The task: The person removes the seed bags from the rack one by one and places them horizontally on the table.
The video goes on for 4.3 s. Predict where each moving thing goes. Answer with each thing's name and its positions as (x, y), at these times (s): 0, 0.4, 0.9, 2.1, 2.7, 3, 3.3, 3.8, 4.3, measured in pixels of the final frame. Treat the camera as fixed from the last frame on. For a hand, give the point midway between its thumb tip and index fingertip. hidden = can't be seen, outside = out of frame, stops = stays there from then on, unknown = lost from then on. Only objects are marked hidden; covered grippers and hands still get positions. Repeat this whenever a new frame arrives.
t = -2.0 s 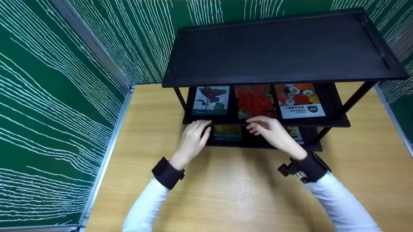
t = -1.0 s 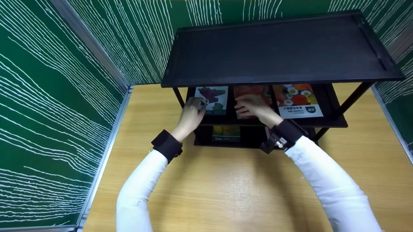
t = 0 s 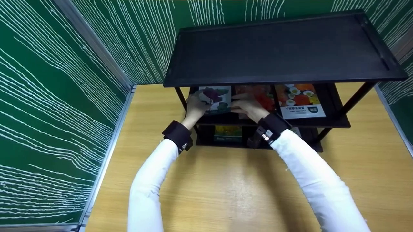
seed packet with purple leaf picture: (216, 99) (219, 99) (224, 99) (224, 114) (223, 127) (222, 134) (222, 141) (220, 150) (218, 157)
left hand: (214, 96) (213, 94) (214, 95) (214, 115) (213, 127) (211, 134) (211, 141) (210, 150) (209, 156)
right hand: (241, 100) (246, 99) (251, 99) (253, 121) (251, 136) (251, 144) (250, 151) (247, 163) (244, 169)

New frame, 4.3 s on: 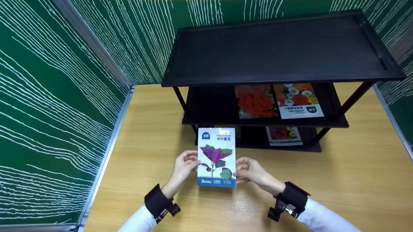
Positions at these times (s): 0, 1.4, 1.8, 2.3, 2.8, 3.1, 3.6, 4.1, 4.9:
seed packet with purple leaf picture: (216, 157) (215, 163) (214, 167) stops
left hand: (207, 156) (208, 162) (209, 165) (209, 167) (207, 167) (206, 167) (219, 158) (229, 147) (238, 126)
right hand: (242, 169) (238, 171) (238, 174) (237, 176) (237, 175) (241, 172) (250, 161) (256, 147) (266, 122)

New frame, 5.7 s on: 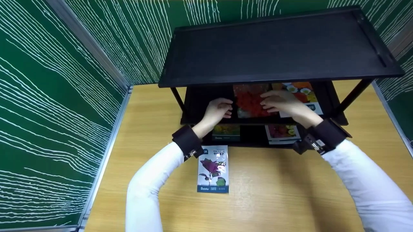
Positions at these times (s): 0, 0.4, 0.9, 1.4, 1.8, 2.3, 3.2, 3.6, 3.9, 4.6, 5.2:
seed packet with red flowers: (253, 100) (253, 100) (253, 100) (255, 98) (255, 98) (253, 100) (252, 109) (251, 113) (250, 118) (250, 129) (250, 136)
left hand: (239, 103) (240, 96) (243, 94) (242, 93) (244, 94) (242, 96) (241, 106) (239, 112) (239, 117) (238, 127) (238, 135)
right hand: (271, 98) (275, 88) (277, 86) (281, 85) (282, 88) (281, 91) (281, 102) (280, 107) (280, 113) (281, 124) (279, 132)

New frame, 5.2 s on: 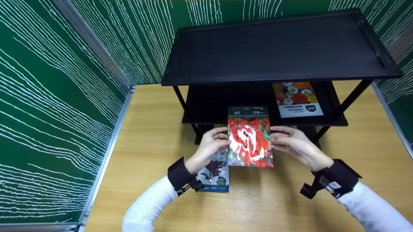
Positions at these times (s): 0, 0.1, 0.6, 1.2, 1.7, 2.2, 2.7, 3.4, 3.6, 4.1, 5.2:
seed packet with red flowers: (250, 136) (249, 138) (249, 145) (247, 154) (247, 157) (245, 159) (243, 159) (240, 165) (240, 166) (239, 168) (236, 171)
left hand: (238, 134) (237, 136) (237, 143) (236, 152) (235, 156) (235, 156) (234, 157) (232, 162) (232, 163) (232, 166) (230, 166)
right hand: (279, 132) (279, 134) (278, 141) (275, 152) (273, 155) (270, 156) (268, 158) (265, 163) (264, 164) stops

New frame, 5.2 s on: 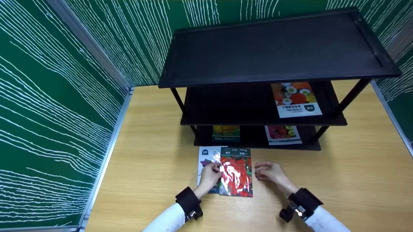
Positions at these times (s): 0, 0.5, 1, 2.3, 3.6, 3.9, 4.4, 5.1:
left hand: (229, 168) (235, 160) (240, 152) (266, 121) (282, 97) (287, 97) (281, 95) (278, 97)
right hand: (266, 167) (276, 159) (284, 150) (310, 119) (322, 89) (321, 89) (324, 87) (316, 92)

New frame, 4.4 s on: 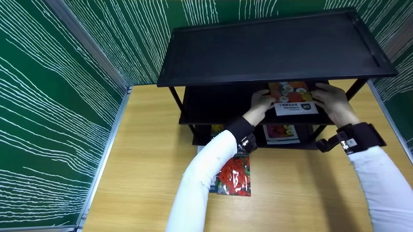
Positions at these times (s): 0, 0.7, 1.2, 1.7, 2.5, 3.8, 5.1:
seed packet with orange and white poppies: (292, 97) (289, 98) (289, 99) (287, 102) (284, 111) (278, 127) (271, 146)
left hand: (280, 94) (277, 96) (276, 99) (274, 101) (272, 110) (265, 127) (258, 146)
right hand: (321, 86) (314, 91) (316, 95) (315, 98) (314, 109) (308, 126) (302, 144)

